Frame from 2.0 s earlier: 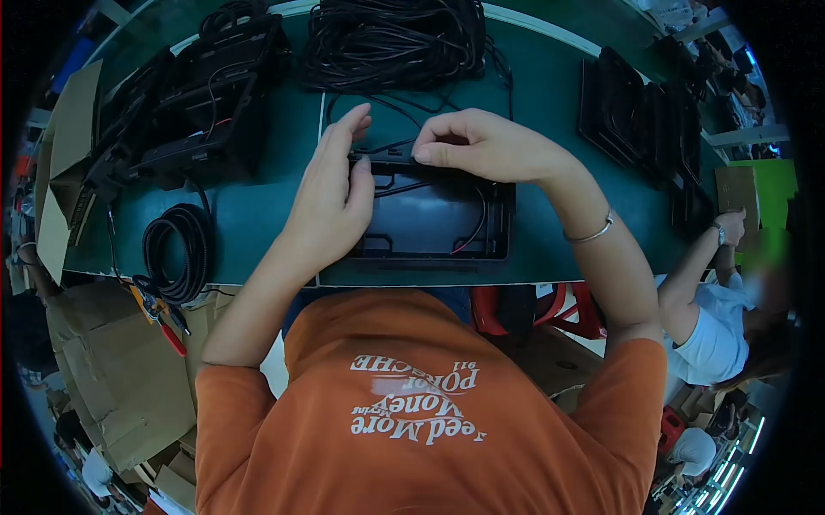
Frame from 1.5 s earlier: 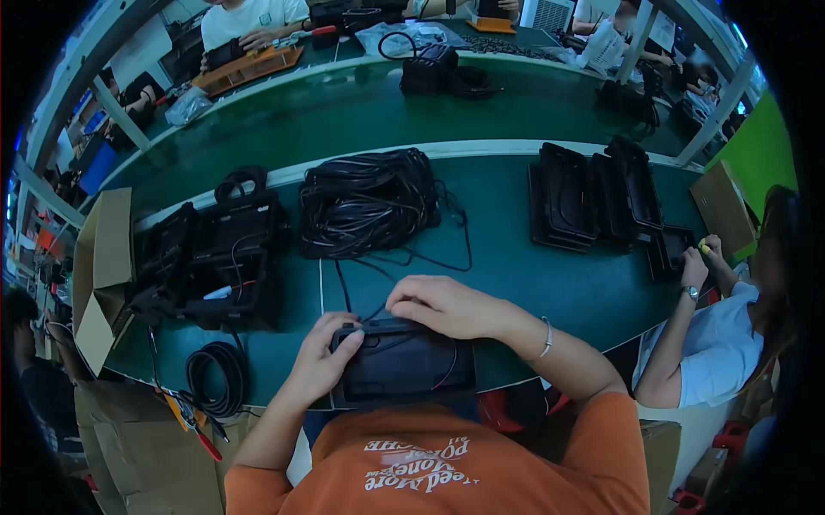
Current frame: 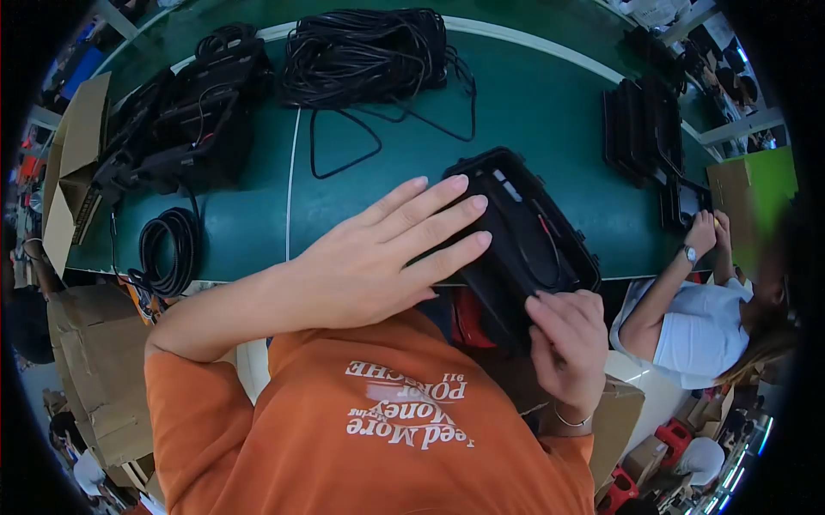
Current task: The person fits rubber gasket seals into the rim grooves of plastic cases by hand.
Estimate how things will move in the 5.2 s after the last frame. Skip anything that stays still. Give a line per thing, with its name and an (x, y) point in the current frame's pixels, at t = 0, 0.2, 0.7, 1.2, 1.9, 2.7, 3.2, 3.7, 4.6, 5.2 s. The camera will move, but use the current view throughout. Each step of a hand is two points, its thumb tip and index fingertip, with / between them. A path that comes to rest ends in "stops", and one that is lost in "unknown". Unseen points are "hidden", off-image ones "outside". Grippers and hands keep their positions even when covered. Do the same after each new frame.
black plastic case: (522, 245) (434, 242) (400, 227) stops
black rubber gasket loop: (346, 142) (346, 142) (346, 142) (346, 140) (384, 85) (426, 72) (450, 55) (419, 242) (434, 245) (404, 215)
left hand: (419, 281)/(476, 238) (388, 288)/(399, 273) (360, 279)/(370, 258) (310, 158)/(318, 143) (251, 19)/(269, 6) outside/(392, 10) outside (332, 290)/(343, 279) (348, 214)/(346, 208) (313, 184)/(317, 178)
right hand: (537, 329)/(525, 299) (505, 307)/(474, 287) (454, 193)/(439, 169) (383, 146)/(377, 136) (295, 10)/(299, 13) (461, 7)/(457, 6) (517, 81)/(508, 64) (520, 247)/(503, 224) (524, 231)/(521, 211) (491, 169)/(491, 168)

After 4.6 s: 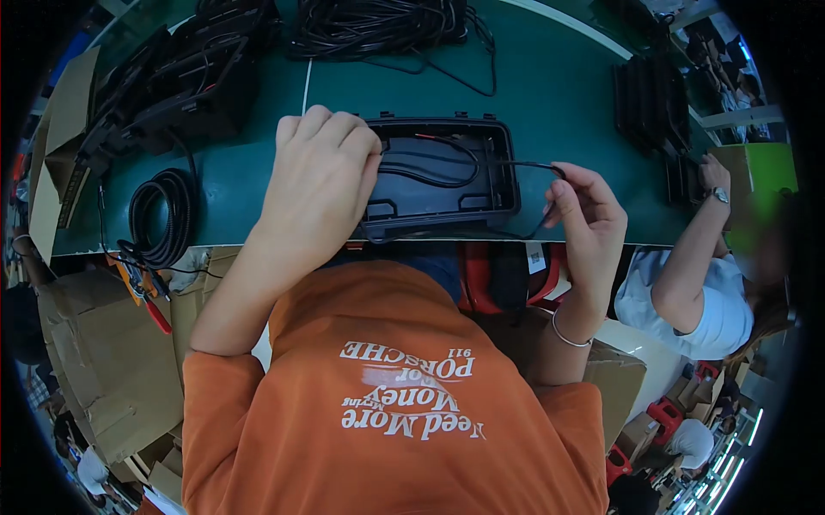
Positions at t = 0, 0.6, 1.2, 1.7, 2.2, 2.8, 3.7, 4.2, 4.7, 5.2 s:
black plastic case: (432, 176) (432, 176) (416, 173) (415, 170) (416, 171) (414, 174) (415, 170) (418, 171) (423, 174) (405, 161)
black rubber gasket loop: (464, 196) (428, 164) (412, 164) (407, 160) (407, 160) (404, 164) (405, 170) (408, 171) (414, 171) (401, 158)
left hand: (373, 160)/(372, 154) (335, 128)/(338, 122) (344, 134)/(340, 132) (325, 153)/(334, 135) (320, 183)/(344, 145) (316, 188)/(337, 162) (302, 180)/(342, 165) (331, 221)/(348, 195) (351, 240)/(359, 221) (331, 228)/(357, 202)
right hand: (554, 185)/(550, 166) (519, 123)/(517, 123) (450, 114)/(452, 94) (398, 123)/(398, 112) (356, 124)/(362, 119) (334, 141)/(344, 141) (366, 235)/(374, 221) (387, 237)/(374, 215) (429, 236)/(400, 213) (447, 218)/(438, 199)

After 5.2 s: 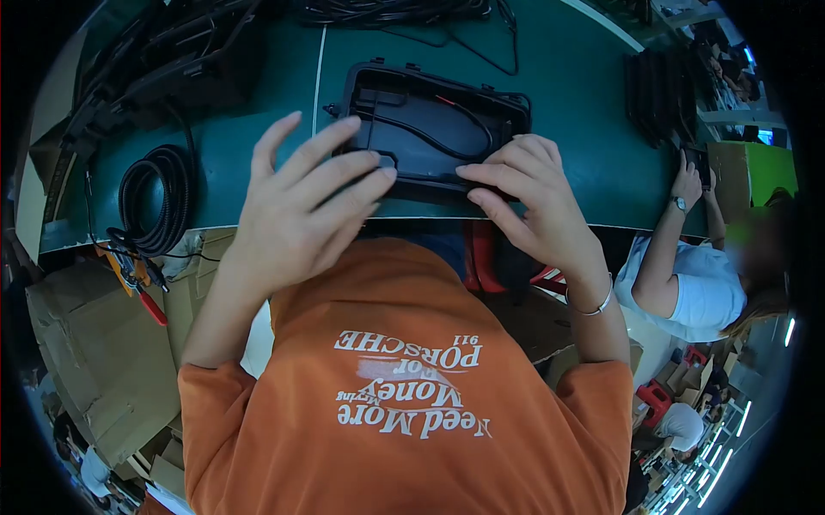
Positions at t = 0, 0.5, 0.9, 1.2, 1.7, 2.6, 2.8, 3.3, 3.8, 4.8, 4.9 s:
left hand: (354, 204)/(387, 177) (358, 203)/(406, 178) (412, 210)/(449, 184) (449, 222)/(481, 189) (456, 216)/(496, 193) (470, 216)/(516, 197) (476, 218)/(513, 198) (486, 216)/(512, 189) stops
right hand: (476, 196)/(468, 176) (508, 207)/(486, 185) (512, 217)/(489, 194) (513, 224)/(494, 198) (527, 226)/(515, 200) (530, 188)/(523, 153) (533, 181)/(528, 142) (533, 173)/(528, 127) (536, 161)/(515, 110) (537, 159)/(505, 112) (537, 147)/(505, 101)

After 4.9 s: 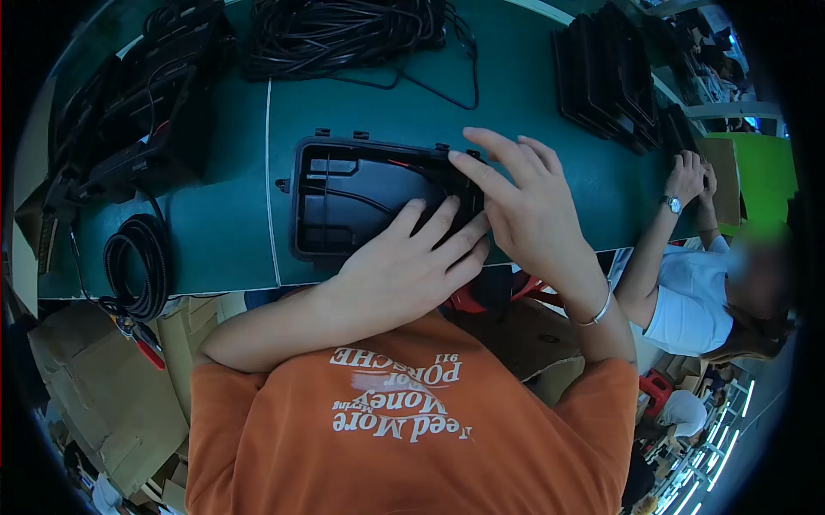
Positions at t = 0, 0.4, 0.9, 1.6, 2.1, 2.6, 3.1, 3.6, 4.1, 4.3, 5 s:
black plastic case: (391, 205) (391, 203) (390, 202) (378, 204) (378, 199) (379, 214) outside outside hidden hidden hidden
black plastic case: (593, 73) (593, 73) (593, 73) (593, 73) (593, 73) (593, 73) (596, 49) (634, 83) (409, 200) (419, 202) (419, 202)
black rubber gasket loop: (445, 79) (445, 79) (445, 79) (445, 79) (445, 79) (445, 79) (445, 79) (445, 79) (445, 79) (445, 79) (596, 71)
left hand: (450, 272)/(476, 240) (451, 272)/(473, 240) (449, 272)/(480, 239) (300, 188)/(301, 130) (308, 196)/(299, 121) (305, 203)/(296, 145) outside outside (354, 62)/(383, 22) (317, 57)/(350, 4) (300, 21)/outside
right hand: (496, 192)/(455, 151) (478, 187)/(430, 157) (413, 153)/(409, 146) (356, 143)/(356, 145) (325, 143)/(337, 151) (309, 156)/(336, 154) (621, 55)/(634, 62) (636, 118)/(651, 109) (489, 271)/(474, 247) (477, 115)/(472, 102) (717, 62)/(709, 74)

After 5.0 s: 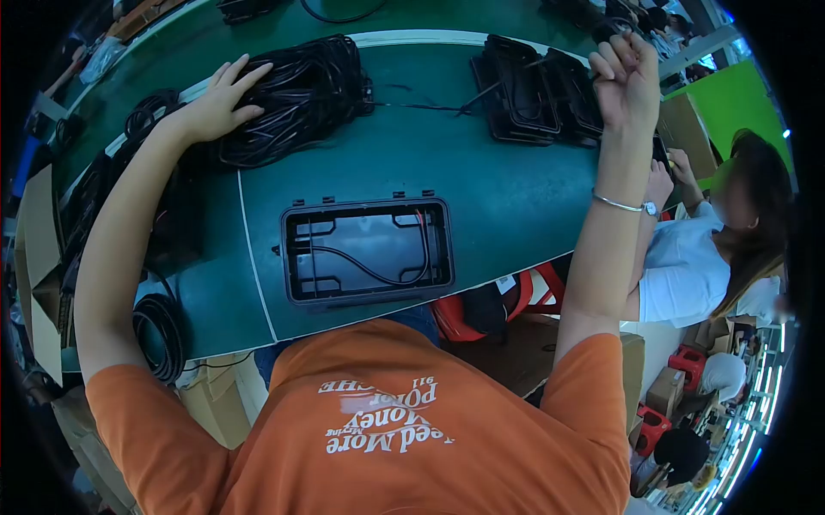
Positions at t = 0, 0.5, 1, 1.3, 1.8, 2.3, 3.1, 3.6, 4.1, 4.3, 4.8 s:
black rubber gasket loop: (496, 88) (582, 178) (433, 292) (441, 257) (449, 321) (379, 286) (364, 241) (353, 241) (353, 241) (352, 242) (353, 254)
left hand: (254, 110)/(268, 65) (471, 76)/(485, 176) (438, 188)/(462, 191) (418, 227)/(447, 226) (417, 330)/(428, 318) (268, 262)/(262, 253) (285, 222)/(284, 213) (286, 226)/(284, 224) (291, 232)/(284, 233) (291, 261)/(284, 261) (283, 279)/(280, 264)
right hand: (611, 21)/(607, 38) (666, 125)/(654, 118) (455, 387)/(446, 373) (461, 277)/(440, 254) (462, 335)/(452, 318) (483, 239)/(480, 230) (446, 186)/(451, 180) (309, 206)/(310, 194) (288, 211)/(293, 213) (284, 217)/(291, 219) (284, 244)/(292, 236)

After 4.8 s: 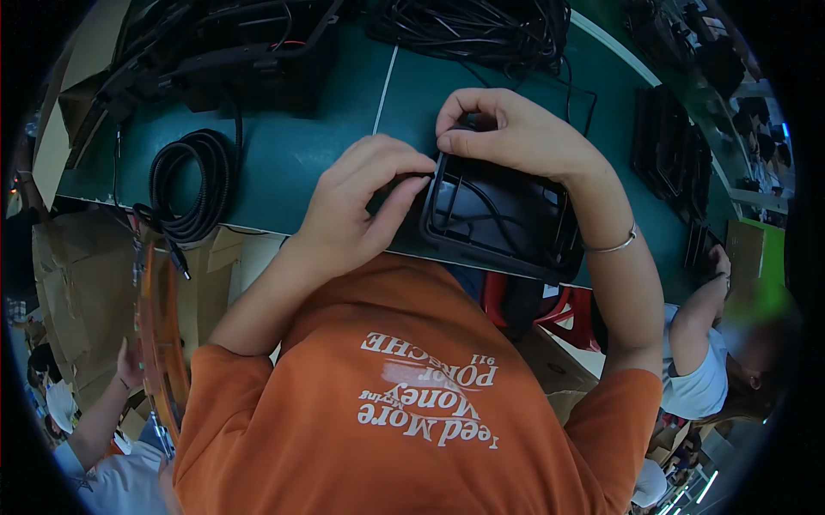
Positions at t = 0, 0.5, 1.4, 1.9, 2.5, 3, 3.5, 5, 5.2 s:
left hand: (418, 185)/(430, 167) (414, 191)/(439, 176) (383, 202)/(425, 203) (408, 234)/(432, 224) (401, 232)/(439, 228) (407, 249)/(448, 242) (433, 251)/(491, 249) (499, 283)/(542, 265) (506, 279)/(548, 264)
right hand: (438, 147)/(439, 144) (449, 239)/(448, 222) (434, 241)/(437, 229) (458, 258)/(457, 241) (509, 265)/(508, 251) (524, 275)/(516, 259) (543, 273)/(542, 258) (563, 286)/(555, 269) (570, 280)/(562, 258)

